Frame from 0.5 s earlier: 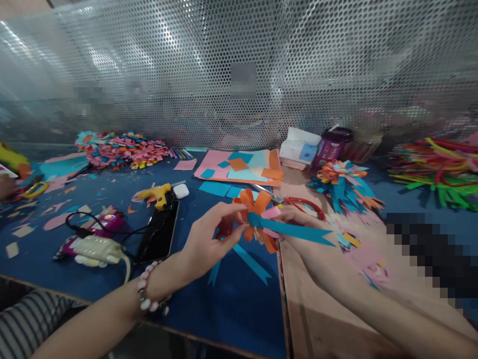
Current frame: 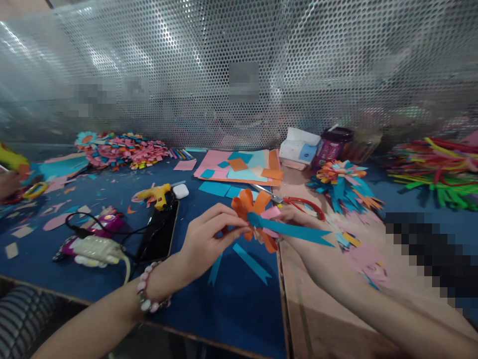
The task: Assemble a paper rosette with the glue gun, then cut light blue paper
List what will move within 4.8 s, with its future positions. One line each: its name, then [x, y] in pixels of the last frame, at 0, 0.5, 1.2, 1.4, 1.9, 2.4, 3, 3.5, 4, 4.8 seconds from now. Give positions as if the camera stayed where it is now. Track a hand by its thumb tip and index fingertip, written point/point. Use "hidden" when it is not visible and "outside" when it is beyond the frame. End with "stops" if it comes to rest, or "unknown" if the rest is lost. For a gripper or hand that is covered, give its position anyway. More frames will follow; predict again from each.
orange paper rosette with blue tail: [255, 218] [256, 217] [252, 218] [252, 219] [251, 221] [251, 220] [249, 222] [250, 222] [255, 215] [264, 205]
left hand: [245, 230]/[247, 228] [244, 228]/[248, 226] [249, 231]/[242, 232] [245, 229]/[247, 229] [248, 233]/[246, 232] [247, 231]/[245, 232] [246, 234]/[239, 236] [245, 232]/[250, 231] [258, 266]/[256, 261] [249, 274]/[256, 280]
right hand: [267, 228]/[270, 223] [268, 226]/[269, 219] [270, 231]/[269, 231] [269, 229]/[267, 232] [268, 232]/[268, 233] [268, 233]/[266, 232] [267, 232]/[267, 235] [270, 232]/[269, 236] [271, 225]/[271, 221] [277, 214]/[277, 214]

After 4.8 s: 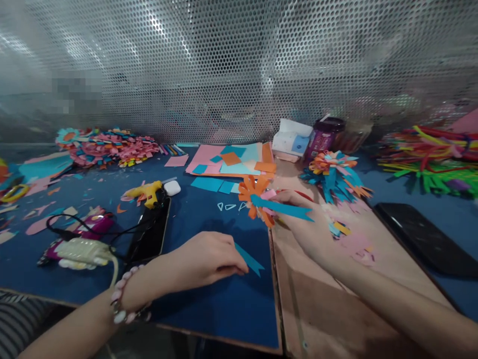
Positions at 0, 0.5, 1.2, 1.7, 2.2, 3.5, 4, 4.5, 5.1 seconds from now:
orange paper rosette with blue tail: [257, 198] [243, 212] [245, 212] [245, 213] [248, 226] stops
yellow glue gun: [146, 191] [146, 191] [146, 191] [146, 191] [146, 191] [147, 187] [149, 187] [140, 165] [264, 230]
left hand: [241, 268]/[248, 273] [240, 264]/[246, 264] [231, 280]/[244, 269] [225, 283]/[238, 277] [235, 264]/[233, 270] [171, 191]/[148, 203] [167, 189]/[144, 194] [156, 171]/[136, 175] [266, 298]/[246, 285]
right hand: [268, 207]/[269, 207] [262, 224]/[255, 221] [262, 223]/[257, 219] [263, 223]/[257, 219] [258, 234]/[254, 224] unknown

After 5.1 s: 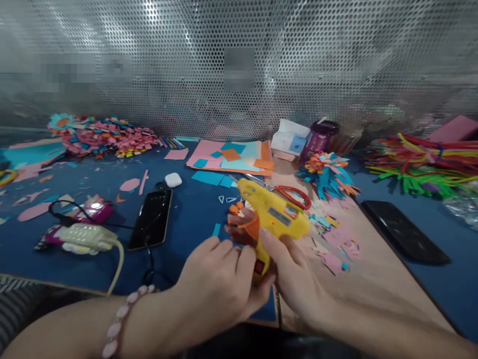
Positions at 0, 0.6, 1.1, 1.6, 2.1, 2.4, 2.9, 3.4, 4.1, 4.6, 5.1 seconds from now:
yellow glue gun: [270, 214] [261, 232] [251, 234] [250, 237] [247, 236] [245, 236] [244, 236] [227, 227] [217, 227] [227, 228] [232, 229]
blue notched paper strip: [216, 231] [215, 236] [212, 250] [211, 250] [213, 251] [213, 251] [216, 243] [215, 243] [212, 248] stops
left hand: [270, 272]/[250, 264] [217, 274]/[221, 253] [217, 278]/[221, 257] [217, 276]/[221, 257] [217, 278]/[221, 258] [217, 284]/[221, 255] [221, 295]/[216, 264] [224, 298]/[216, 264] [223, 287]/[216, 260] [222, 287]/[216, 260] [220, 285]/[214, 265]
right hand: [260, 229]/[240, 235] [255, 245]/[246, 252] [250, 245]/[251, 269] [245, 249]/[252, 274] [245, 247]/[255, 273] [243, 247]/[248, 273] [244, 250]/[262, 280] [232, 241]/[248, 255] [231, 247]/[245, 254] [235, 243]/[252, 258] [234, 242]/[252, 255]

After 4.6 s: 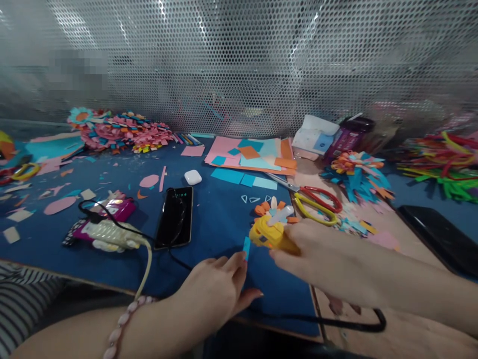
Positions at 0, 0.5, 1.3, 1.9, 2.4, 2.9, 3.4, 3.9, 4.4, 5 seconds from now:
orange paper rosette with blue tail: [273, 211] [273, 211] [273, 211] [273, 211] [273, 219] [262, 211] [230, 223] stops
yellow glue gun: [270, 233] [271, 233] [236, 156] [178, 166] [132, 175] stops
blue notched paper strip: [246, 251] [245, 254] [245, 265] [245, 265] [245, 265] [244, 248] [225, 250] [225, 254] [224, 260] [226, 260]
left hand: [257, 294]/[246, 264] [254, 292]/[243, 269] [252, 217]/[247, 212] unknown
right hand: [277, 249]/[300, 269] [275, 248]/[299, 264] [234, 158]/[228, 187] [282, 204]/[281, 213] [290, 229]/[282, 226] [279, 221]/[275, 223] [241, 233]/[235, 229] [241, 237]/[234, 231] [238, 241]/[232, 233] [237, 243]/[231, 234]

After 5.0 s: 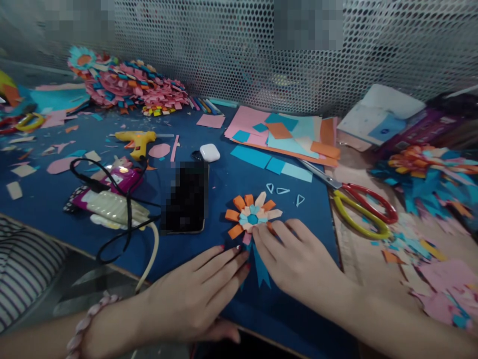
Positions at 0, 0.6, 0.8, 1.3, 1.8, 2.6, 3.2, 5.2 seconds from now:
orange paper rosette with blue tail: [252, 217] [253, 219] [253, 220] [253, 220] [254, 222] [254, 222] [253, 216] [298, 242]
yellow glue gun: [137, 140] [137, 140] [137, 140] [137, 140] [137, 140] [137, 140] [137, 140] [467, 249]
blue notched paper strip: [245, 261] [246, 271] [245, 273] [244, 275] [244, 279] [256, 272] [267, 285] [280, 297]
blue notched paper strip: hidden hidden hidden hidden hidden [299, 246] [299, 244] [364, 286]
left hand: [240, 339]/[249, 272] [243, 338]/[249, 269] [244, 342]/[248, 265] [243, 342]/[248, 265] [242, 341]/[249, 266] [252, 277]/[262, 236] [254, 259]/[263, 223] outside/[466, 348]
right hand: [264, 245]/[254, 230] [263, 247]/[255, 237] [263, 249]/[256, 241] [263, 250]/[256, 242] [265, 252]/[256, 244] [327, 281]/[306, 257] [324, 285]/[307, 257] outside/[385, 257]

